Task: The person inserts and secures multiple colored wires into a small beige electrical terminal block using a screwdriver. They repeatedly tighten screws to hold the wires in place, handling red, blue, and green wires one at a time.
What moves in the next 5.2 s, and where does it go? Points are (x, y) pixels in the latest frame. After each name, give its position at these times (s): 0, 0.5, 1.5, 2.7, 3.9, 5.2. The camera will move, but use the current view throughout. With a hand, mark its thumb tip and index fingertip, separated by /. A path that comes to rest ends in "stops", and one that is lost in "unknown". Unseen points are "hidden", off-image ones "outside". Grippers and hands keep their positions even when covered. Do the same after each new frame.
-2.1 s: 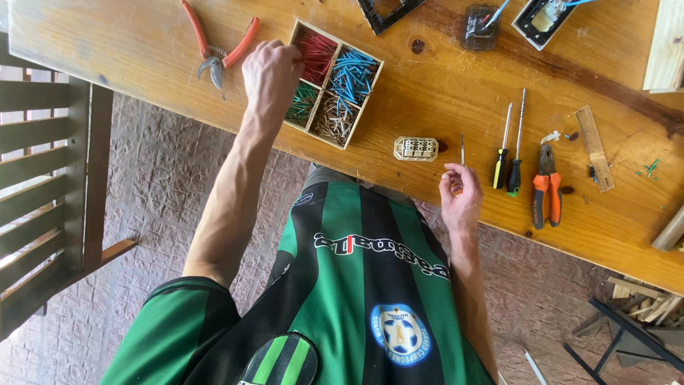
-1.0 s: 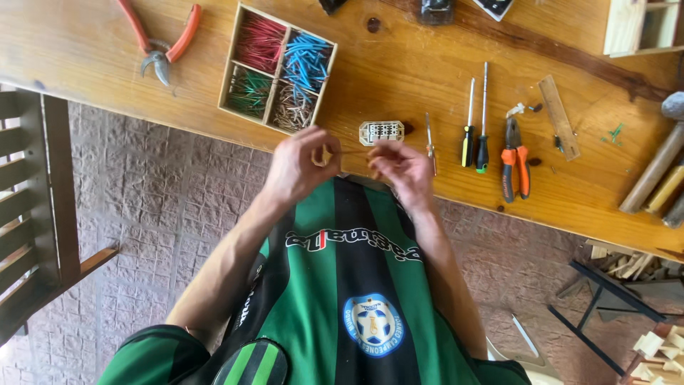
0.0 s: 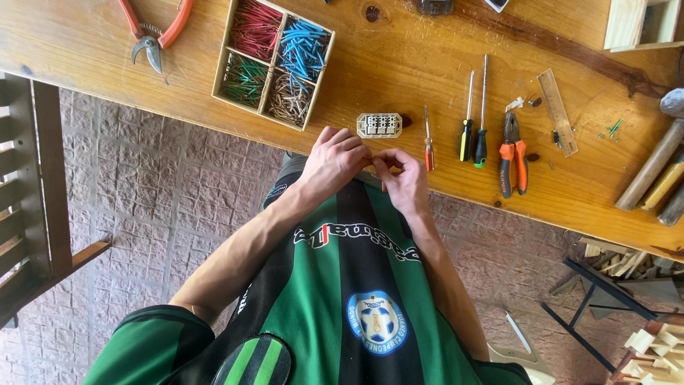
beige terminal block: (379, 125) (379, 125) (379, 125) (379, 125) (379, 125) (387, 144)
right hand: (376, 162)/(375, 158) (373, 162)/(372, 159) (368, 157)/(368, 159) (375, 151)/(374, 154) (376, 148)/(377, 151) (375, 163)/(390, 127)

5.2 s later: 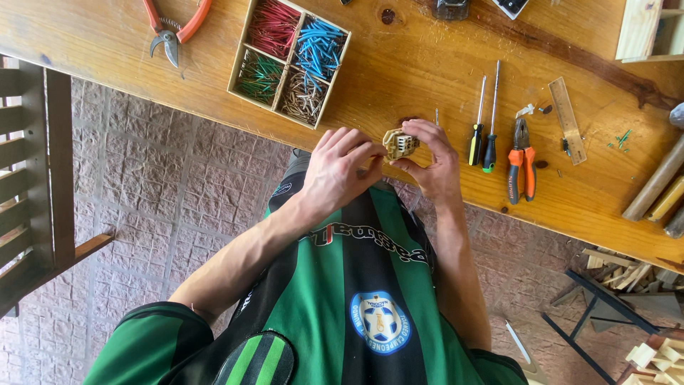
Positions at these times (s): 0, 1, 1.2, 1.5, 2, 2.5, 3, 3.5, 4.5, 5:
beige terminal block: (400, 144) (399, 148) (402, 148) (406, 148) (410, 149) (410, 146) (411, 150) (410, 154) (415, 140) (400, 145)
left hand: (383, 154)/(380, 155) (386, 157)/(388, 158) (386, 155)/(386, 156) (388, 154)/(387, 151) (388, 152)/(389, 149) (391, 142)/(395, 136) (392, 145)/(388, 148) (393, 154)/(388, 156) (396, 157)/(394, 116) (389, 133)/(400, 134)
right hand: (387, 163)/(403, 128) (389, 168)/(401, 133) (389, 167)/(406, 133) (390, 162)/(411, 133) (391, 159)/(416, 134) (388, 151)/(421, 135) (387, 158)/(417, 139) (387, 166)/(413, 141) (394, 149)/(426, 127) (385, 158)/(403, 133)

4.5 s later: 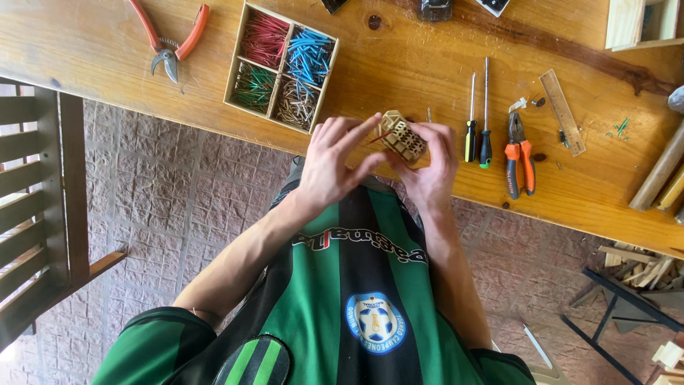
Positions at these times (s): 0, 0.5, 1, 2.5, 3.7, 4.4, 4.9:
beige terminal block: (402, 138) (389, 144) (379, 139) (385, 125) (373, 123) (368, 133) (367, 135)
orange-handled tester screwdriver: (429, 115) (429, 115) hidden (411, 148) (411, 146) (408, 149) (401, 161)
left hand: (383, 155)/(378, 115) (377, 133)/(388, 133) (365, 132)/(379, 127) (370, 123)/(381, 105) (364, 118)/(371, 102) (360, 131)/(366, 114) (360, 135)/(364, 118)
right hand: (383, 149)/(412, 125) (377, 159)/(392, 133) (394, 147)/(419, 113) (417, 156)/(414, 152) (425, 161)/(433, 143) (415, 160)/(430, 147) (409, 172)/(419, 158)

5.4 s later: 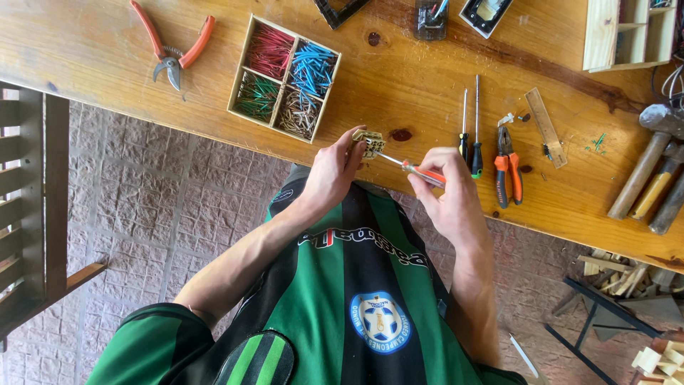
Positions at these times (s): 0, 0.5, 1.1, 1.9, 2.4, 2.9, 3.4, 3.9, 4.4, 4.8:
beige terminal block: (369, 143) (368, 141) (366, 140) (367, 140) (379, 150) (385, 148) (391, 145) (386, 138) stops
orange-handled tester screwdriver: (411, 168) (413, 166) (411, 162) (412, 163) (427, 162) (432, 159) (444, 165) (442, 167) (440, 164) (439, 160)
left hand: (362, 144)/(366, 128) (362, 141)/(365, 125) (360, 140)/(362, 125) (361, 140)/(362, 126) (376, 149)/(378, 135) (380, 144)/(383, 132) (379, 144)/(385, 126) (378, 147)/(382, 120) (377, 146)/(380, 120) (375, 144)/(377, 117)
right hand: (412, 174)/(425, 166) (421, 175)/(427, 165) (403, 170)/(419, 162) (419, 175)/(427, 154) (424, 161)/(447, 161) (436, 148)/(451, 164) (454, 161)/(465, 160) (456, 165)/(463, 163) (441, 169)/(454, 160) (452, 169)/(457, 146)

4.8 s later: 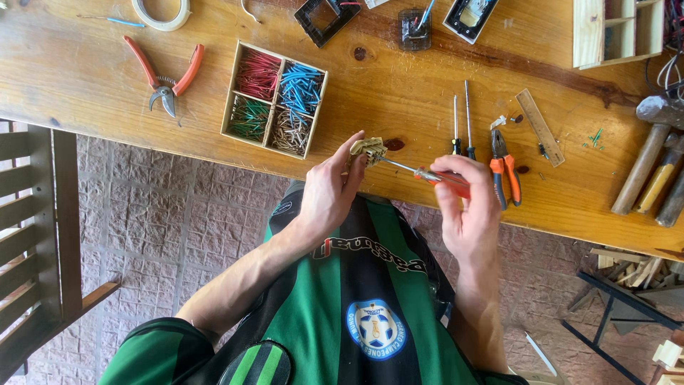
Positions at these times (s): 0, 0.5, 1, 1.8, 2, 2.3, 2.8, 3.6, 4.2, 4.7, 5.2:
beige terminal block: (370, 150) (361, 148) (366, 147) (382, 151) (379, 151) (383, 152) (384, 147) stops
orange-handled tester screwdriver: (424, 174) hidden hidden (454, 157) (453, 154) (442, 158) (435, 154) (436, 156) (434, 141) stops
short blue wire: hidden hidden hidden hidden hidden hidden hidden hidden hidden (368, 116) (392, 137)
left hand: (362, 160)/(364, 133) (356, 157)/(357, 132) (360, 153)/(362, 129) (374, 148)/(379, 131) (370, 146)/(371, 136) (368, 147)/(369, 138) (369, 145)/(366, 134) (300, 72)/(294, 72) (288, 56)/(285, 65) (348, 119)/(351, 116) (374, 128)/(377, 130)
right hand: (438, 182)/(441, 159) (422, 181)/(429, 159) (422, 177)/(428, 155) (418, 172)/(423, 157) (434, 160)/(440, 150) (430, 165)/(434, 159) (420, 169)/(428, 160) (423, 163)/(434, 156) (439, 158)/(447, 152) (383, 134)/(389, 116) (408, 144)/(410, 139)

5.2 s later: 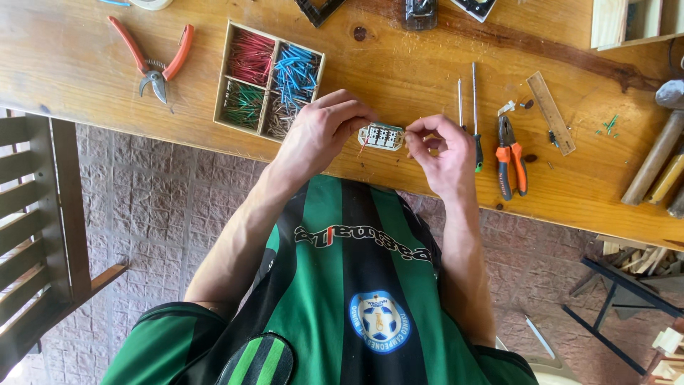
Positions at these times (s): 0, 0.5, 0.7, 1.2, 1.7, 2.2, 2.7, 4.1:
beige terminal block: (382, 136) (382, 136) (382, 136) (382, 136) (382, 136) (382, 136) (376, 135) (380, 151)
short blue wire: (389, 127) (386, 129) (374, 126) (373, 128) (379, 131) (353, 111) (359, 108) (372, 121)
left hand: (369, 118)/(372, 120) (369, 121)/(373, 119) (377, 130)/(376, 98) (377, 136)/(377, 148) (381, 142)/(377, 149) (361, 123)/(359, 123) (365, 121)/(362, 124) (381, 132)/(372, 137)
right hand: (407, 135)/(409, 129) (401, 141)/(402, 138) (401, 142)/(401, 142) (382, 157)/(379, 154) (379, 161)/(379, 161) (424, 153)/(433, 140) (376, 153)/(381, 124) (382, 167)/(388, 133)

